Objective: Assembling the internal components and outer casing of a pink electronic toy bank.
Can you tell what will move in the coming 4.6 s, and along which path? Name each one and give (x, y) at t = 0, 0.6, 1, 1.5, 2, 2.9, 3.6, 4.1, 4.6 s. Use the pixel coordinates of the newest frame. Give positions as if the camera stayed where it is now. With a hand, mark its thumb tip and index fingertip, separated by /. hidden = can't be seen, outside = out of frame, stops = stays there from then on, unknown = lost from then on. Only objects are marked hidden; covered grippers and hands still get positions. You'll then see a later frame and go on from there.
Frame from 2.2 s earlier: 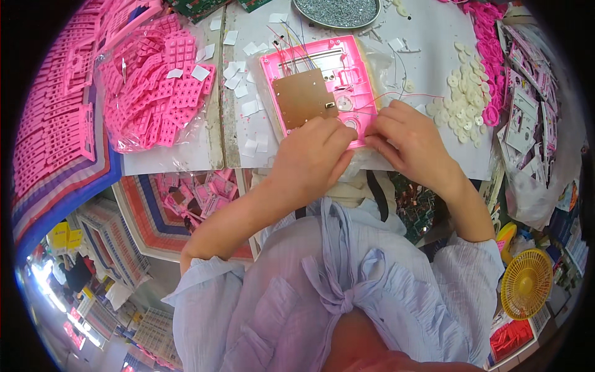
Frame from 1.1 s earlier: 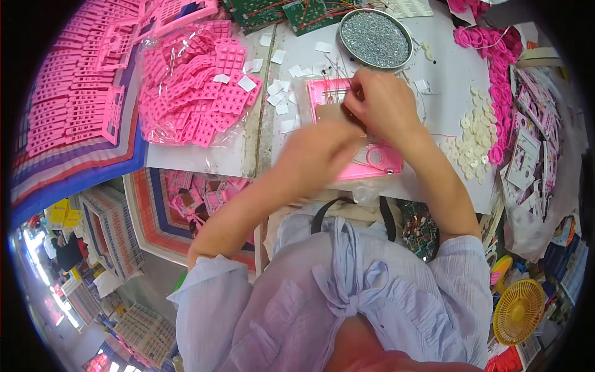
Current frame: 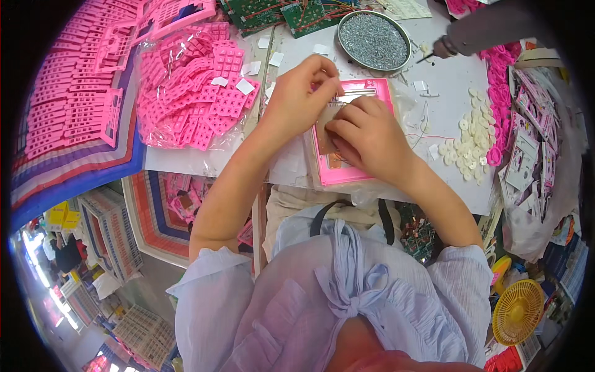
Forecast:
left hand: (336, 83)/(335, 80) (341, 105)/(339, 99) (348, 98)/(348, 95) (359, 116)/(355, 111) (354, 101)/(345, 94) (352, 98)/(348, 97) (352, 87)/(352, 81) (328, 84)/(320, 77) (337, 101)/(334, 95)
right hand: (341, 142)/(342, 133) (367, 89)/(366, 84) (371, 141)/(372, 136) (373, 134)/(374, 131) (370, 115)/(368, 104) (374, 126)/(366, 116) (375, 131)/(361, 110) (376, 119)/(369, 108) (359, 93)/(358, 86)

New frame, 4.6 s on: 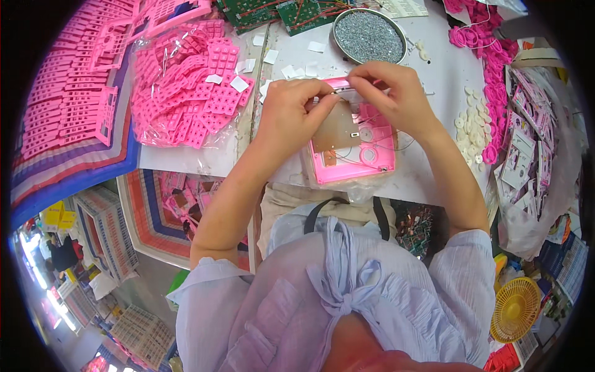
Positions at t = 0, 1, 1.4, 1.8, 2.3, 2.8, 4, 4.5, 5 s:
black plastic bill feeder: hidden hidden hidden hidden (389, 81) (346, 116) (344, 128) (333, 132) (342, 122)
left hand: (333, 99)/(329, 92) (334, 108)/(329, 105) (336, 118)/(341, 108) (323, 124)/(322, 115) (314, 102)/(314, 94) (328, 110)/(328, 101) (322, 122)/(330, 115) (330, 116)/(326, 111) (329, 109)/(326, 107)
right hand: (355, 90)/(353, 83) (362, 126)/(353, 91) (377, 69)/(367, 32) outside (396, 100)/(402, 79) (361, 129)/(360, 102) (363, 138)/(347, 114) (361, 138)/(345, 116) (429, 94)/(440, 63)

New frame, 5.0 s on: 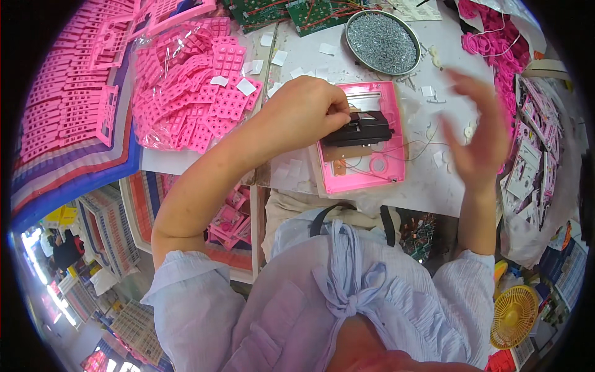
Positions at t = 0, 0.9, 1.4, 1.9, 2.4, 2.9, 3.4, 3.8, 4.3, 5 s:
black plastic bill feeder: (356, 130) (373, 133) (366, 127) (353, 134) (344, 137) (352, 127) (356, 93) (352, 96) (372, 98) (374, 97)
gray electric screwdriver: hidden (545, 113) (531, 182) (490, 139) (481, 149) (525, 36) (526, 59) (526, 77) (525, 97) (516, 51)
left hand: (343, 116)/(339, 113) (391, 101)/(386, 88) (366, 152)/(364, 142) (349, 153)/(343, 125) (348, 152)/(344, 120) (347, 146)/(336, 113) (348, 143)/(335, 99) (345, 139)/(340, 97) (349, 97)/(348, 78) (383, 40)/(369, 36)
right hand: (449, 110)/(465, 81) (506, 99)/(505, 48) (461, 186)/(477, 126) (387, 122)/(402, 89) (353, 129)/(375, 113) (378, 144)/(360, 86) (373, 72)/(387, 72) (374, 110)/(366, 83) (505, 93)/(528, 73) (478, 45)/(477, 16)

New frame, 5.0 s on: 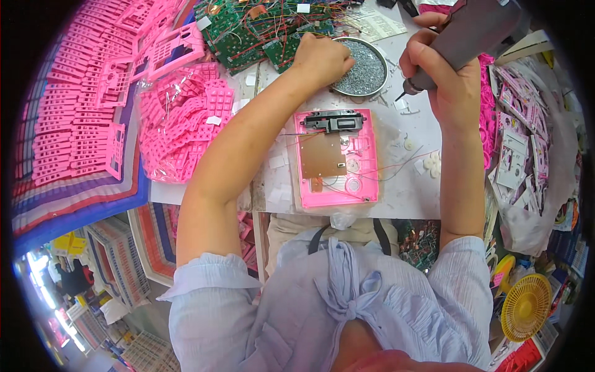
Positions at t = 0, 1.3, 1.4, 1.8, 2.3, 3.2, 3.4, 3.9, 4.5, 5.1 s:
pink toy bank panel with circuit board: (337, 158) (337, 158) (341, 158) (341, 159) (227, 241) hidden hidden hidden hidden hidden
black plastic bill feeder: (333, 121) (333, 121) (341, 122) (345, 121) (205, 215) hidden hidden hidden hidden hidden
gray electric screwdriver: (465, 39) (489, 131) (480, 102) (423, 75) (464, 37) stops
left hand: (350, 65)/(338, 64) (356, 146)/(347, 123) (346, 137)/(340, 113) (348, 135)/(342, 105) (207, 233)/(198, 194) (351, 194)/(356, 179) (343, 190)/(350, 171) (323, 192)/(333, 146) (116, 133)/(117, 137) (270, 167)/(280, 140)
right hand: (415, 48)/(412, 20) (407, 123)/(419, 89) (394, 95)/(404, 70) (352, 90)/(364, 83) (454, 65)/(458, 61) (369, 182)/(363, 160) (362, 158)/(365, 152) (364, 156)/(362, 143) (407, 171)/(408, 160) (506, 156)/(515, 149)

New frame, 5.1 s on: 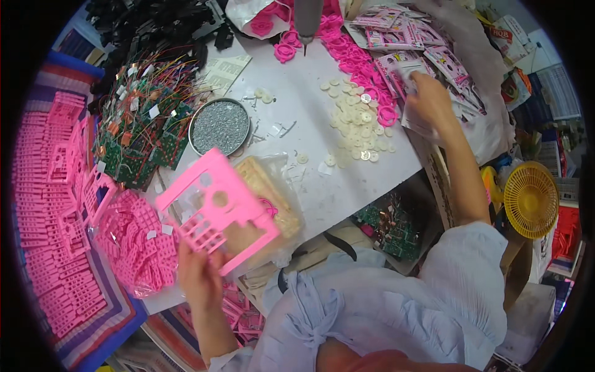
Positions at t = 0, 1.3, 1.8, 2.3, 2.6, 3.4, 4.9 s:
pink toy bank front panel: (218, 212) (241, 192) (240, 202) (241, 211) (235, 214) (226, 203) (249, 211)
printed cartoon face card: (414, 82) (241, 223) (232, 226) (239, 233) (235, 232) (227, 213) hidden
left hand: (199, 251)/(197, 225) (256, 239)/(199, 217) (250, 241)/(193, 218) (258, 243)/(197, 221) (256, 242)/(199, 221) (186, 232)/(203, 223) (248, 263)/(244, 258)
right hand: (411, 91)/(415, 78) (253, 221)/(242, 184) (254, 240)/(238, 198) (265, 245)/(240, 203) (254, 246)/(231, 202) (272, 237)/(254, 212) (287, 213)/(265, 193)

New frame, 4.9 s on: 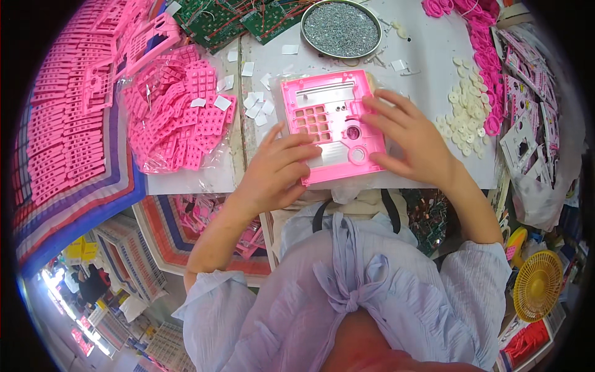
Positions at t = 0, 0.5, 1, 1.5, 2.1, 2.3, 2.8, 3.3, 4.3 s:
gray electric screwdriver: hidden hidden hidden hidden hidden hidden hidden outside (495, 102)
small white plastic cam disc: hidden hidden hidden (344, 123) (347, 130) (348, 131) (351, 136) stops
left hand: (300, 182)/(302, 175) (330, 171)/(340, 136) (328, 168)/(337, 137) (344, 140)/(342, 134) (331, 147)/(333, 136) (331, 147)/(332, 135) (331, 40)/(323, 40) (338, 30)/(331, 33) (345, 153)/(351, 148)
right hand: (376, 152)/(369, 118) (374, 152)/(367, 126) (399, 28)/(399, 19) (356, 125)/(352, 116) (359, 127)/(361, 120) (357, 124)/(360, 116) (459, 50)/(481, 46) outside (428, 144)/(423, 99)

